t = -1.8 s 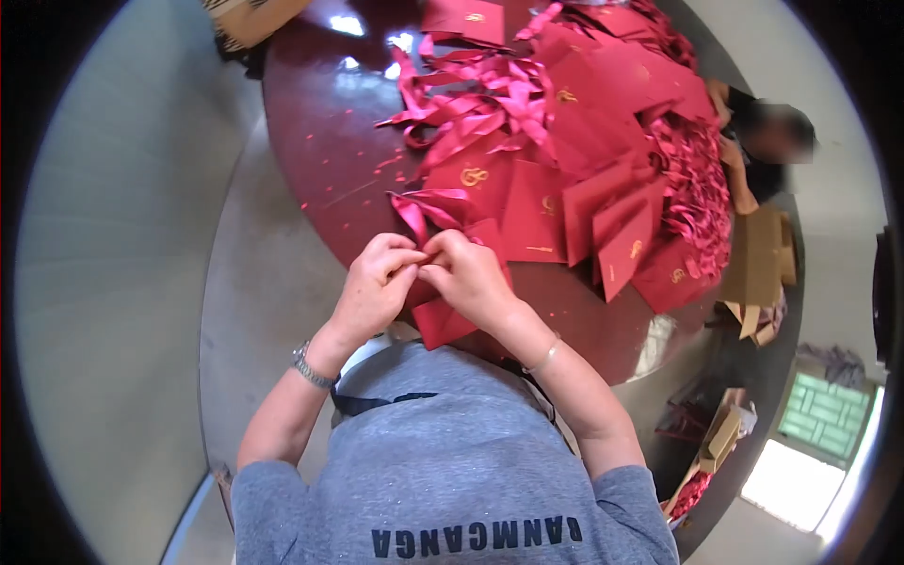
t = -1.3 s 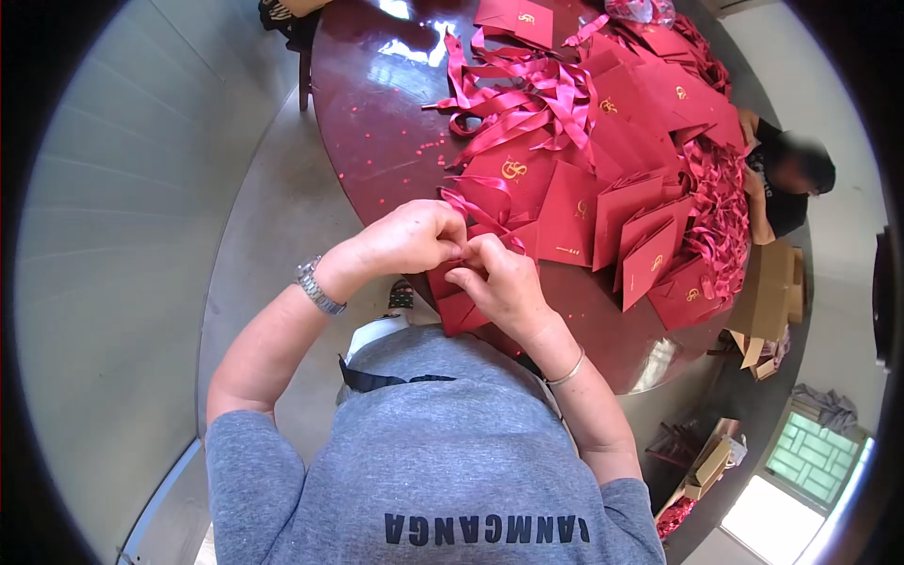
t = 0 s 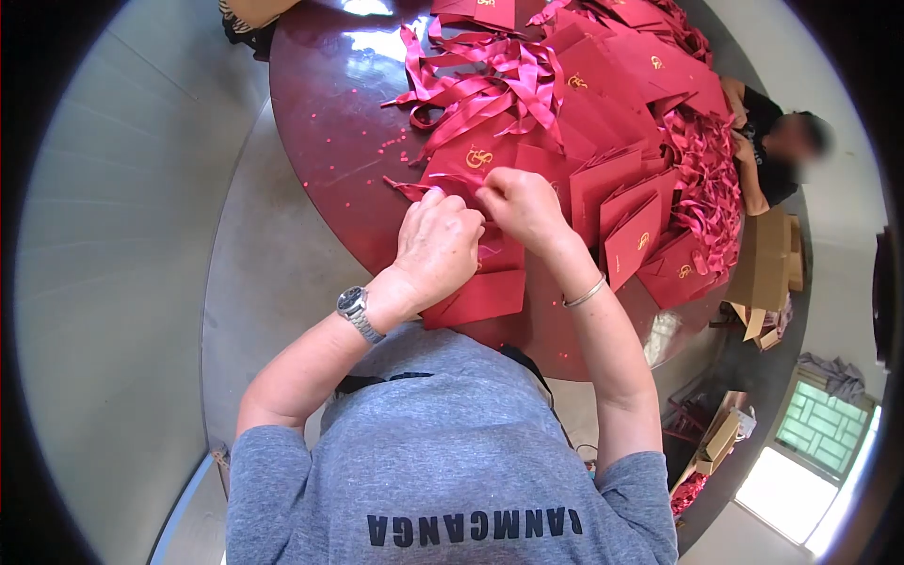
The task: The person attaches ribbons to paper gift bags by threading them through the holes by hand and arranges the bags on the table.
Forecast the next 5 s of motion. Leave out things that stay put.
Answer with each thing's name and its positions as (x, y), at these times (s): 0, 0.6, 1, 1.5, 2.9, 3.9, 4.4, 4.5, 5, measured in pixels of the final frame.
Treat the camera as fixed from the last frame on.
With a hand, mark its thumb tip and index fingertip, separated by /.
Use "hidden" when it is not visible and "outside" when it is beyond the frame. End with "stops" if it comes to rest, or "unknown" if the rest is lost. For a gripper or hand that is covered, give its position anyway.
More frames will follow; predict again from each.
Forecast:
red paper gift bag with gold logo: (480, 266) (470, 267) (462, 283) (481, 293) (505, 311) (504, 304) (511, 299) (516, 303) (692, 301)
pink satin ribbon handle: (445, 185) (459, 193) (454, 204) (497, 212) (530, 247) (502, 233) (511, 231) (515, 237) (708, 285)
left hand: (474, 230)/(470, 230) (420, 202)/(440, 190) (433, 216)/(436, 213) (452, 198)/(464, 190) (516, 290)/(514, 280) (477, 267)/(484, 229) (472, 258)/(484, 220) (479, 261)/(487, 219) (455, 253)/(466, 238)
right hand: (479, 193)/(487, 191) (479, 228)/(474, 214) (463, 243)/(462, 231) (460, 267)/(472, 270) (537, 238)/(536, 227) (538, 300)/(542, 277) (549, 302)/(560, 266) (549, 309)/(563, 271) (694, 318)/(708, 311)

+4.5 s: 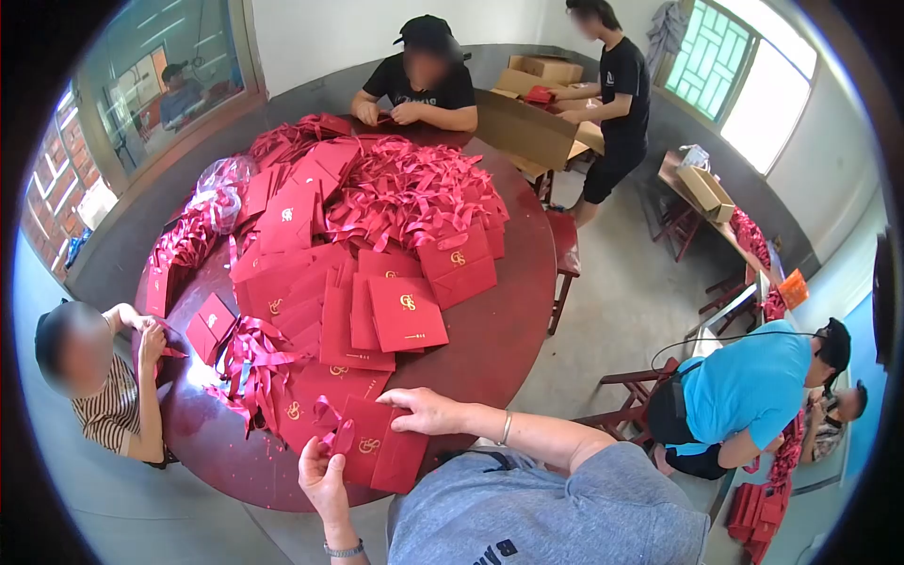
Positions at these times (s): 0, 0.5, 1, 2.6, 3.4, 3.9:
red paper gift bag with gold logo: (379, 445) (469, 270) stops
pink satin ribbon handle: (332, 427) (461, 246) stops
left hand: (337, 455)/(315, 436) (345, 456)/(339, 444) (353, 457)/(349, 448) (355, 454)/(349, 442) (437, 358)/(413, 330) (431, 365)/(406, 324)
right hand: (391, 426)/(376, 400) (491, 267)/(496, 245) (479, 291)/(507, 267) (477, 290)/(506, 267) (462, 341)/(457, 302) (447, 350)/(433, 324)

